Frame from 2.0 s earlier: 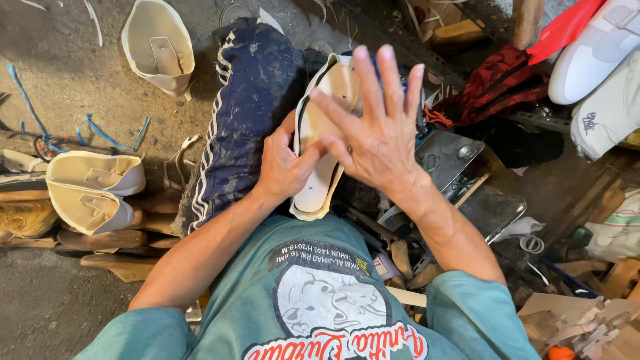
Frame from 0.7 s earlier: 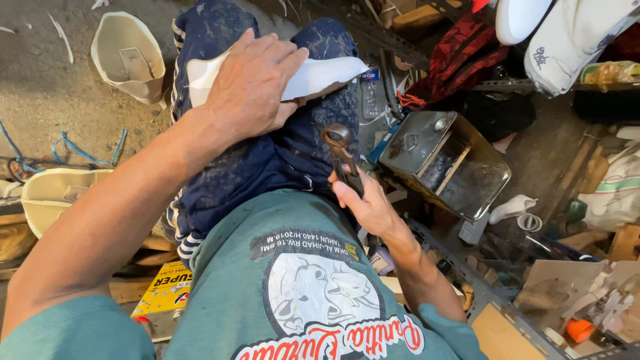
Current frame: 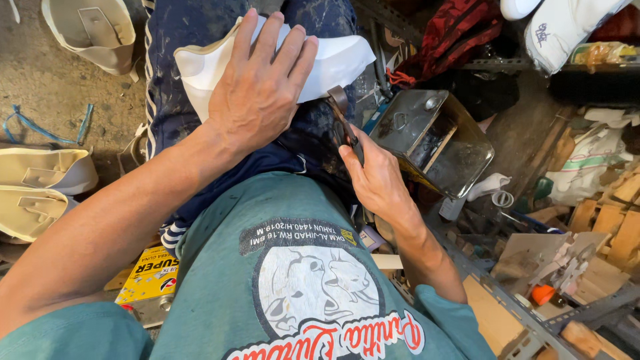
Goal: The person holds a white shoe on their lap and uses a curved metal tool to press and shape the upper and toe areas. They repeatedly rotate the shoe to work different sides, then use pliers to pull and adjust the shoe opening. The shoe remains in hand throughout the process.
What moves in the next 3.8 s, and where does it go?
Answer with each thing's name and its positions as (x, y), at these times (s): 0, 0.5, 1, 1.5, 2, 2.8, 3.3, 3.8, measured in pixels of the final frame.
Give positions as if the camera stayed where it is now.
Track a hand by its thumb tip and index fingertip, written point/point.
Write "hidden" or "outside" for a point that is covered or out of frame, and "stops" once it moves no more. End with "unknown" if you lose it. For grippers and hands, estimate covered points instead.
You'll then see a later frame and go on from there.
white velcro-strap shoe on a last: (275, 72) (275, 52) (278, 27) (278, 28) (271, 45) (265, 50) (279, 45) (276, 46)
metal lasting pliers: (343, 120) (344, 96) (341, 71) (338, 72) (326, 101) (326, 60) (318, 157) (318, 157)
left hand: (301, 76)/(312, 44) (303, 83)/(313, 21) (310, 45)/(313, 9) (301, 47)/(310, 13) (291, 91)/(313, 21) (300, 43)/(298, 37) (310, 43)/(322, 11) (305, 49)/(312, 25)
right hand: (346, 154)/(345, 133) (348, 133)/(350, 121) (346, 91)/(345, 99) (338, 86)/(337, 104) (335, 119)/(333, 115) (341, 99)/(351, 67) (377, 103)/(379, 85) outside

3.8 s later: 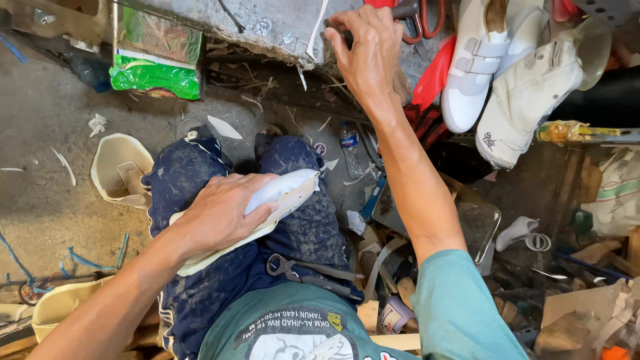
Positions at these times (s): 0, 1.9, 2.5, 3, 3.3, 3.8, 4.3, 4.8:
white velcro-strap shoe on a last: (252, 215) (251, 209) (247, 214) (247, 214) (246, 215) (239, 216) (244, 209) (244, 210)
cobbler's hammer with wooden handle: (392, 65) (392, 65) (392, 65) (392, 65) (392, 65) (392, 65) (369, 130) (346, 196)
left hand: (275, 214)/(280, 187) (271, 203)/(282, 179) (276, 201)/(279, 189) (275, 201)/(272, 194) (275, 198)/(273, 193) (273, 197)/(268, 198) (271, 195)/(270, 193) (274, 197)/(275, 192)
right hand: (328, 37)/(333, 29) outside/(356, 16) (285, 194)/(284, 199) (283, 192)/(285, 197) (283, 189)/(285, 191) (276, 190)/(279, 189) (379, 63)/(387, 57) (343, 212)/(327, 214)

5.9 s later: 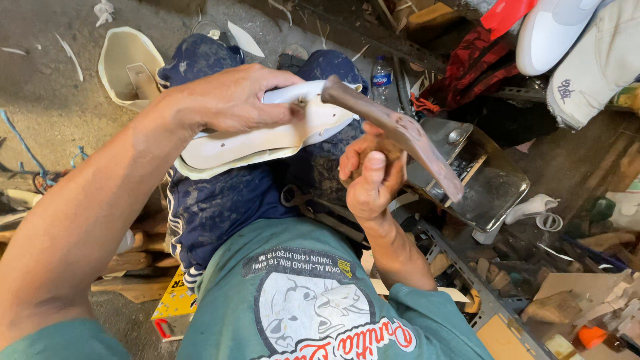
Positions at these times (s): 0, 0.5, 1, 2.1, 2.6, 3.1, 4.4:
white velcro-strap shoe on a last: (266, 128) (265, 126) (266, 130) (276, 143) (262, 141) (261, 133) (273, 155)
metal lasting pliers: (318, 208) (318, 208) (318, 208) (318, 208) (338, 210) (355, 187) (356, 181)
cobbler's hammer with wooden handle: (392, 140) (367, 143) (350, 144) (455, 31) stops
left hand: (296, 122)/(306, 113) (287, 135)/(303, 114) (286, 136)/(293, 130) (274, 183)/(265, 157) (216, 135)/(267, 106) (217, 128)/(264, 100) (235, 141)/(297, 115)
right hand: (373, 157)/(361, 137) (353, 163)/(341, 163) (337, 160)/(338, 140) (397, 103)/(407, 77) (351, 216)/(349, 205) (350, 191)/(342, 195) (350, 189)/(342, 193)

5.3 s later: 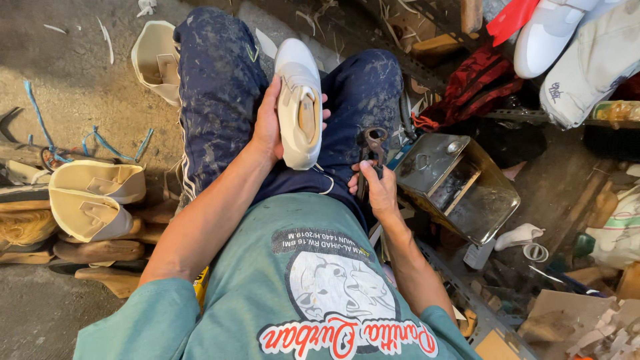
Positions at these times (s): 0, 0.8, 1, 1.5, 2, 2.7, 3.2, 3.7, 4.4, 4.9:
white velcro-strap shoe on a last: (299, 104) (294, 102) (300, 103) (317, 100) (328, 141) (326, 136) (333, 133) (331, 132) (330, 118) (318, 117)
metal lasting pliers: (371, 162) (370, 160) (365, 179) (344, 193) (352, 198) (360, 202) (398, 218) (404, 219) outside outside
left hand: (277, 83)/(315, 92) (269, 80)/(315, 89) (278, 83)/(321, 94) (307, 166)/(281, 116) (342, 169)/(330, 103) (341, 158)/(331, 101) (333, 159)/(375, 135) (352, 164)/(379, 151) (337, 145)/(333, 76) (330, 148)/(319, 77)
right hand: (364, 168)/(355, 175) (364, 167)/(356, 175) (363, 184)/(359, 191) (360, 95)/(348, 77) (355, 119)/(346, 101) (356, 207)/(362, 195) (403, 246)/(379, 227) (412, 236)/(407, 255) (468, 23)/(477, 4) (466, 25)/(471, 15)

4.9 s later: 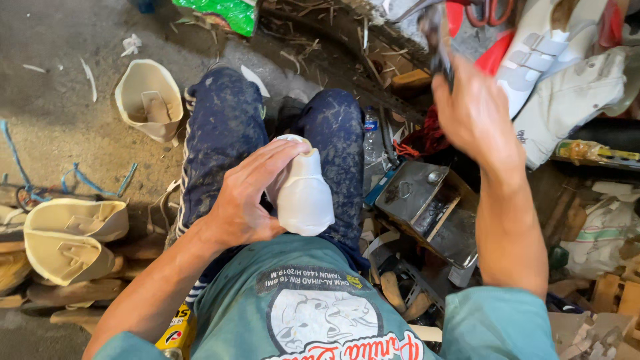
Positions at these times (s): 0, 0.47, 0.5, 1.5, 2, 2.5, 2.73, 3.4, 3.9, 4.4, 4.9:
white velcro-strap shoe on a last: (303, 188) (309, 211) (308, 211) (288, 217) (286, 216) (289, 224) (295, 227) (298, 197) (312, 172) (333, 195) (312, 172)
metal lasting pliers: (438, 45) hidden hidden hidden hidden hidden hidden hidden (362, 256) (361, 260) (344, 216)
left hand: (314, 218)/(302, 156) (321, 232)/(314, 185) (319, 233)/(311, 184) (299, 245)/(277, 192) (279, 194)/(282, 195) (299, 186)/(283, 213) (308, 192)/(288, 217) (311, 237)/(305, 170) (333, 202)/(319, 145) (347, 225)/(342, 176) (322, 201)/(319, 149)
right hand: (436, 95)/(440, 84) (340, 194)/(333, 170) (336, 195)/(328, 172) (321, 176)/(303, 151) (308, 157)/(269, 162) (300, 164)/(268, 166) (306, 167)/(276, 167) (336, 209)/(339, 198) (361, 268)/(335, 245) (362, 285)/(344, 254) (340, 234)/(330, 223)

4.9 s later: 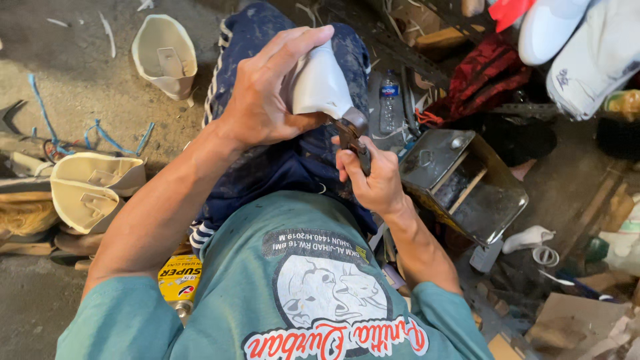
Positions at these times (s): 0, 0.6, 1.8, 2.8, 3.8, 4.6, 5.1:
white velcro-strap shoe on a last: (318, 80) (306, 141) (335, 126) (291, 116) (289, 84) stops
metal lasting pliers: (354, 142) (347, 204) hidden hidden (335, 179) stops
left hand: (329, 116)/(325, 38) (322, 180)/(289, 99) (305, 119)/(314, 21) (254, 90)/(306, 72) (249, 61)/(307, 55) stops
right hand: (349, 157)/(338, 149) (338, 198)/(339, 190) (364, 174)/(330, 136) (345, 154)/(338, 139) (347, 137)/(345, 136) stops

